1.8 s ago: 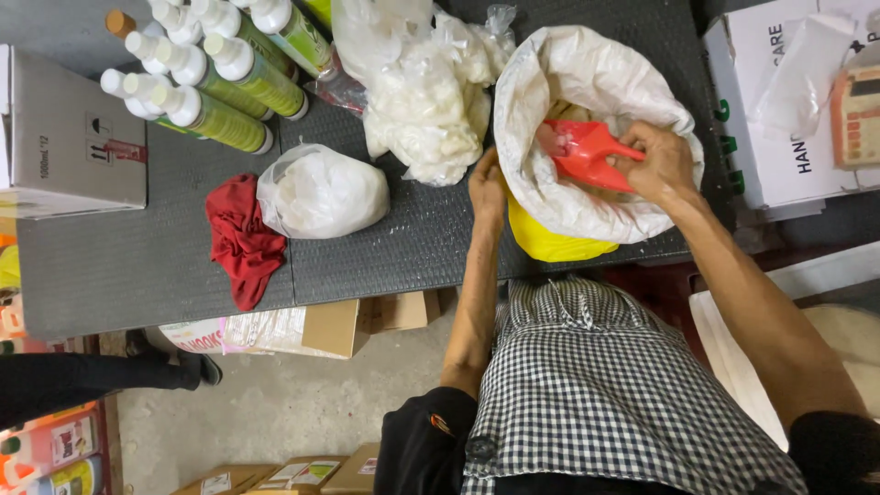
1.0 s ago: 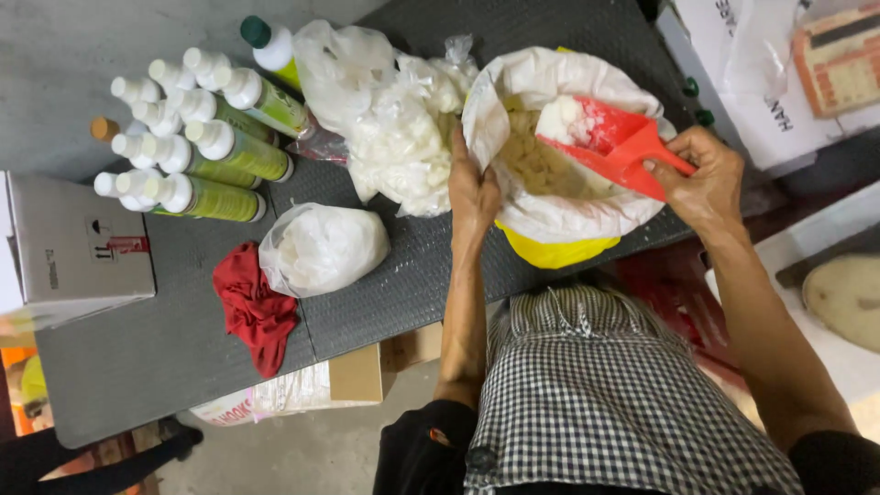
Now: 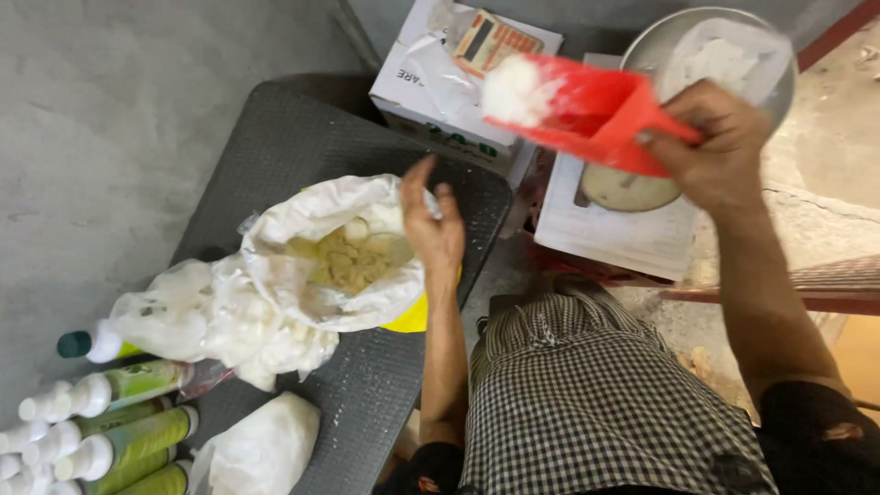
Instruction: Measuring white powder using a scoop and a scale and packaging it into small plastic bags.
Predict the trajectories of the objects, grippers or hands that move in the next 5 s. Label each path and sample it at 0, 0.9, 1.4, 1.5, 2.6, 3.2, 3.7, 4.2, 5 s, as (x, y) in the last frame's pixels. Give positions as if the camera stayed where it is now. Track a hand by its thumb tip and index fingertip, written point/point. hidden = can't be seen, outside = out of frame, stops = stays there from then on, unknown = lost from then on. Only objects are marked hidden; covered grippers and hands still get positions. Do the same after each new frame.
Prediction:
red plastic scoop: (591, 114) (766, 53) (760, 36) (758, 37) (781, 1) (774, 21) (796, 20) (788, 12) (790, 12)
small clear plastic bag: (722, 69) (684, 47) (689, 74) (687, 74) (687, 37) (675, 59) (685, 67) (675, 60) (651, 55)
left hand: (438, 187)/(427, 159) (657, 60)/(656, 62) (697, 46)/(709, 37) (702, 43)/(714, 36) (661, 19)/outside (677, 34)/(673, 46) (705, 49)/(715, 49) (676, 22)/(682, 17) (639, 34)/(642, 22)
right hand: (646, 130)/(663, 131) (824, 53)/(837, 50) (806, 14)/(799, 13) (805, 4)/(798, 12) outside (831, 8)/outside (844, 6)/outside (834, 9)/outside (863, 1)/outside

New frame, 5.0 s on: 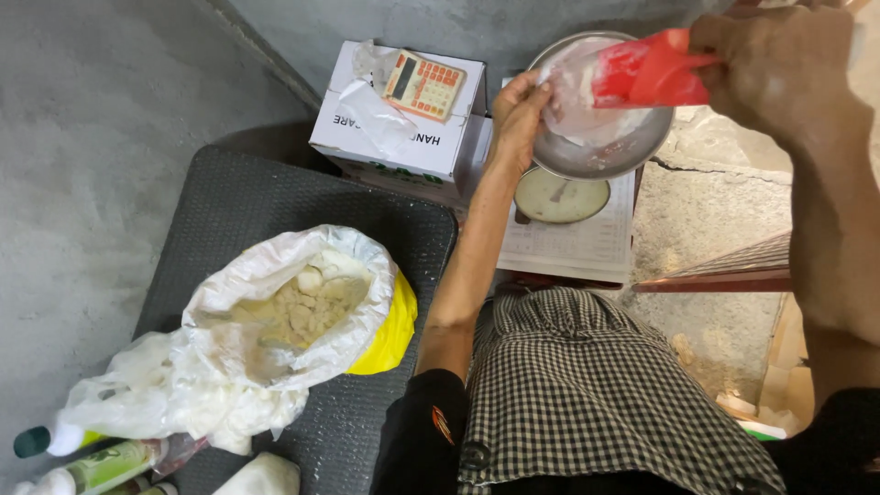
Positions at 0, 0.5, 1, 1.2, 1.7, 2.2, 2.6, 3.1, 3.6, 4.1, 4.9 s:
red plastic scoop: (650, 73) (484, 182) (368, 258) (332, 282) (285, 321) (284, 327) (295, 311) (304, 280) (527, 148) (653, 107) (633, 100)
left hand: (551, 86)/(554, 75) (519, 121)/(516, 100) (336, 252)/(325, 238) (262, 325)/(253, 317) (245, 365)/(174, 387) (250, 378)/(196, 372) (252, 371)/(201, 369) (263, 356)/(206, 359) (357, 232)/(343, 211) (537, 102)/(501, 86) (579, 100)/(585, 101)

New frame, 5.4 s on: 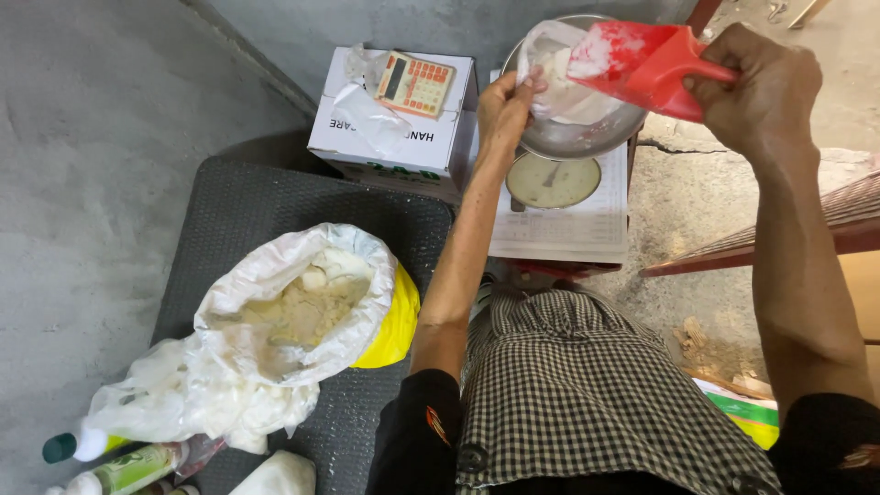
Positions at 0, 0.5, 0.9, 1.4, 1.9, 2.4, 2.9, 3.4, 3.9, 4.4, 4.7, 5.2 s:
red plastic scoop: (646, 67) (621, 81) (427, 208) (359, 295) stops
small clear plastic bag: (564, 80) (554, 116) (554, 116) (554, 116) (554, 116) (554, 116) (554, 116) (578, 56) (634, 5) (643, 46) (652, 61) (622, 49)
left hand: (533, 76)/(543, 76) (467, 153)/(464, 137) (319, 274)/(329, 270) (317, 302)/(304, 292) (284, 295)/(292, 281) (320, 284)/(295, 274) (431, 165)/(412, 134) (550, 28)/(546, 35) outside outside outside (620, 101)/(617, 10)
right hand: (697, 80)/(714, 75) (673, 103)/(687, 94) (457, 207)/(460, 189) (317, 278)/(308, 263) (300, 312)/(279, 302) (304, 273)/(292, 260) (596, 59)/(628, 23) (607, 10)/(610, 12) unknown

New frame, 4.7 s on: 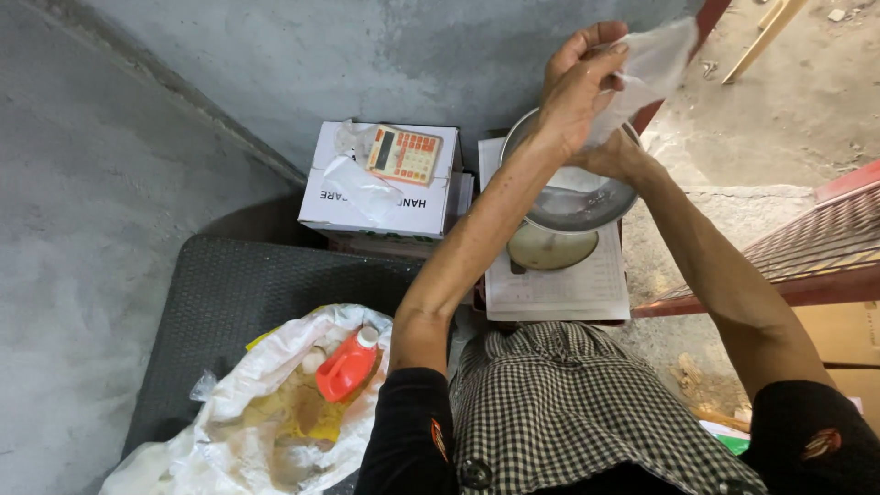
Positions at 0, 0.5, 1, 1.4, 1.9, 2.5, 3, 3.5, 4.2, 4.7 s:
small clear plastic bag: (594, 144) (568, 136) (587, 157) (588, 162) (586, 160) (597, 157) (602, 155) (583, 165) (575, 153) (584, 195)
left hand: (620, 52)/(618, 34) (576, 177)/(562, 108) (598, 140)/(598, 144) (589, 152)/(589, 151) (587, 150)/(576, 157) (589, 152)/(580, 144) (585, 150)/(580, 146) (584, 152)/(577, 138) (574, 132)/(575, 126) (591, 158)/(591, 151)
right hand: (559, 167)/(572, 111) (565, 130)/(563, 108) (611, 47)/(615, 47) (754, 48)/(759, 41) (636, 123)/(625, 97) (710, 52)/(733, 66) (742, 39)/(775, 59) (638, 141)/(634, 124) (584, 218)/(577, 232) (621, 130)/(610, 135)

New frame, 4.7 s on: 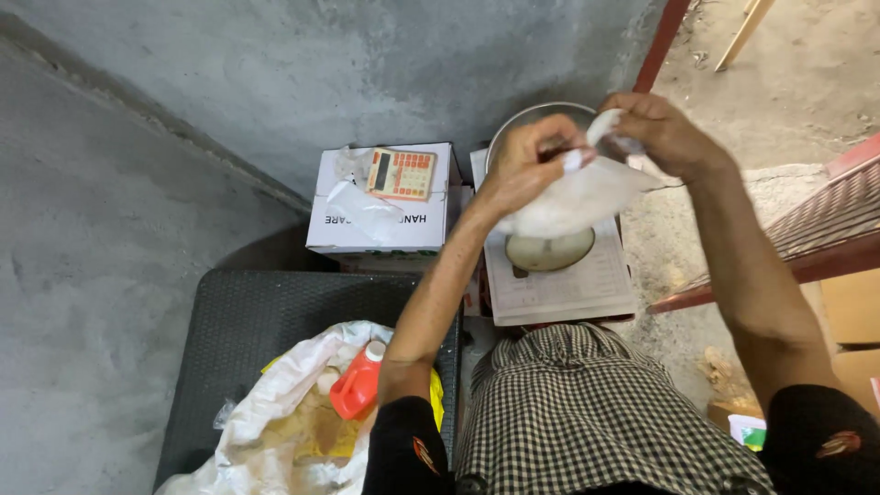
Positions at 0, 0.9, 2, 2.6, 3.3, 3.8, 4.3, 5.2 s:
small clear plastic bag: (577, 193) (562, 152) (564, 179) (556, 169) (589, 189) (574, 203) (477, 246) outside
left hand: (583, 156)/(582, 150) (548, 164)/(552, 162) (553, 170)/(559, 165) (557, 173)/(559, 172) (583, 191)/(575, 183) (559, 210)/(552, 192) (422, 302)/(439, 270) outside
right hand: (612, 128)/(603, 134) (562, 182)/(559, 172) (570, 166)/(570, 161) (569, 176)/(569, 172) (592, 166)/(591, 165) (570, 196)/(577, 175) (461, 301)/(460, 293) outside

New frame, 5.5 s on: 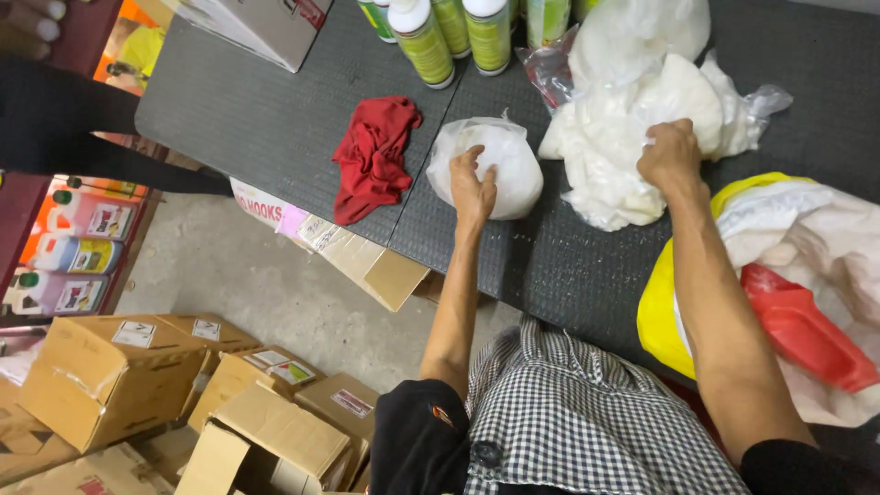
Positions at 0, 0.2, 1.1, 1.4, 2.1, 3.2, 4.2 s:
small clear plastic bag: hidden (480, 159) (652, 173) (732, 275) (817, 471) outside outside
left hand: (490, 167)/(484, 150) (492, 160)/(482, 156) (540, 153)/(552, 146) (692, 250)/(706, 225) (796, 459)/(781, 440) outside outside
right hand: (651, 142)/(648, 132) (626, 151)/(634, 135) (760, 191)/(760, 197) (826, 274)/(824, 275) outside outside outside

